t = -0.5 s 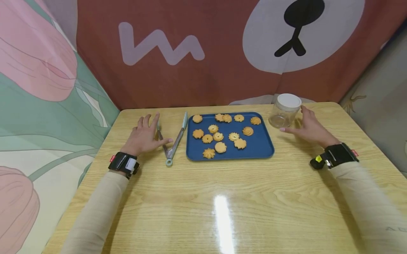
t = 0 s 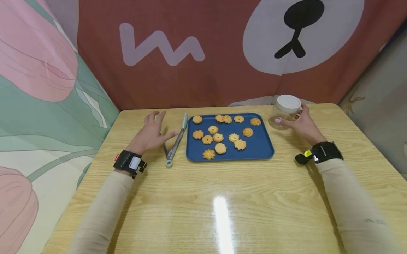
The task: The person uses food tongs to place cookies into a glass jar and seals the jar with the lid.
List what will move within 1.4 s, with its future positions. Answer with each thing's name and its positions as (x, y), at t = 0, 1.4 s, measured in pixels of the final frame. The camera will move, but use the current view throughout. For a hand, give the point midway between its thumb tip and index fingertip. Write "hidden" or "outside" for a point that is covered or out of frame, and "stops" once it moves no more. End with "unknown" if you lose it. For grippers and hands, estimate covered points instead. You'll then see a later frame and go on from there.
clear glass jar: (283, 116) (282, 105)
white jar lid: (289, 102) (289, 90)
left hand: (173, 122) (209, 104)
right hand: (292, 111) (283, 99)

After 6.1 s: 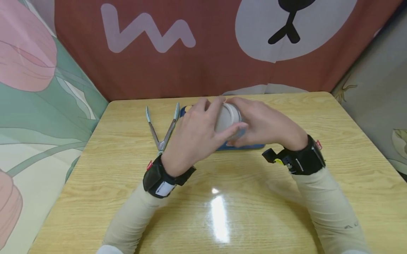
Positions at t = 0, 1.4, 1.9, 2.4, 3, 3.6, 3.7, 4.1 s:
clear glass jar: (238, 126) (239, 129) (242, 127) (241, 127) (240, 129) (241, 114) (245, 110) (266, 91)
white jar lid: (226, 119) (227, 123) (229, 123) (226, 123) (226, 125) (215, 113) (215, 113) (222, 114)
left hand: (237, 115) (233, 117) (235, 135) (236, 120) (232, 117) (221, 104) (221, 105) (223, 117)
right hand: (227, 127) (230, 129) (234, 128) (231, 129) (231, 132) (242, 119) (246, 115) (262, 97)

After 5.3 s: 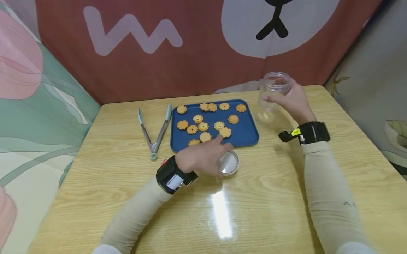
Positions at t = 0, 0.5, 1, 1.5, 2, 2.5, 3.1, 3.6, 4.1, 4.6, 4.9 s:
clear glass jar: (273, 92) (271, 104) (269, 106) stops
metal tongs with mint tips: (154, 134) (154, 134) (154, 134) (154, 134) (154, 134) (154, 134) (154, 134) (154, 132) (155, 130) (153, 126) (151, 119)
left hand: (230, 164) (225, 163) (224, 161) (225, 162) (225, 159) (213, 138) (153, 108) (154, 125) (155, 122) (152, 119) (154, 115)
right hand: (272, 87) (269, 98) (268, 100) stops

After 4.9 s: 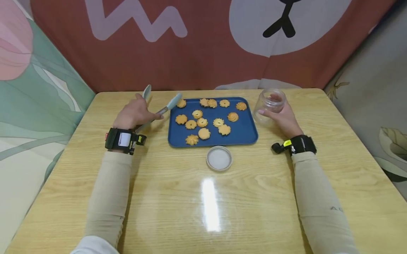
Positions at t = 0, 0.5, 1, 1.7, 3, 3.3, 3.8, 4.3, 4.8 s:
metal tongs with mint tips: (150, 114) (154, 105) (152, 110) (155, 118) (158, 109) (171, 104) (195, 108) (212, 105) (234, 96)
golden flower-shaped cookie: (181, 119) (181, 119) (181, 119) (181, 119) (182, 104) (194, 96) (219, 101) (238, 98) (262, 89)
left hand: (152, 108) (160, 103) (159, 112) (161, 122) (165, 115) (176, 109) (200, 109) (217, 107) (240, 97)

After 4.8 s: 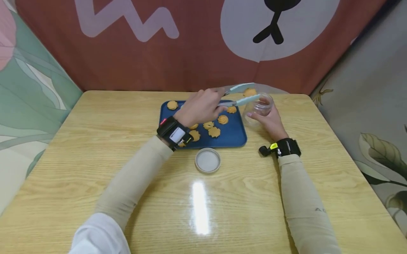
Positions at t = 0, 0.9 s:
metal tongs with mint tips: (223, 99) (235, 95)
golden flower-shaped cookie: (251, 92) (260, 92)
left hand: (229, 100) (241, 98)

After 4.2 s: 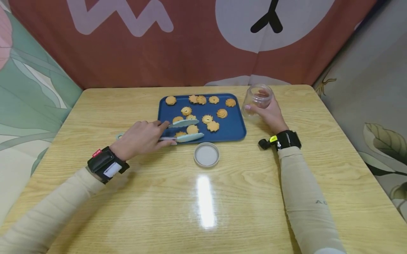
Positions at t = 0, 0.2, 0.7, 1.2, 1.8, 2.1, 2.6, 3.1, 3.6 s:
metal tongs with mint tips: (166, 133) (166, 133) (166, 134) (166, 134) (171, 128) (176, 121) (188, 110) (205, 97) (214, 91)
pale round scalloped cookie: (193, 130) (193, 130) (192, 130) (193, 130) (199, 124) (206, 117) (217, 106) (234, 95) (243, 88)
left hand: (173, 134) (173, 135) (173, 135) (173, 135) (178, 129) (183, 123) (196, 111) (212, 100) (220, 94)

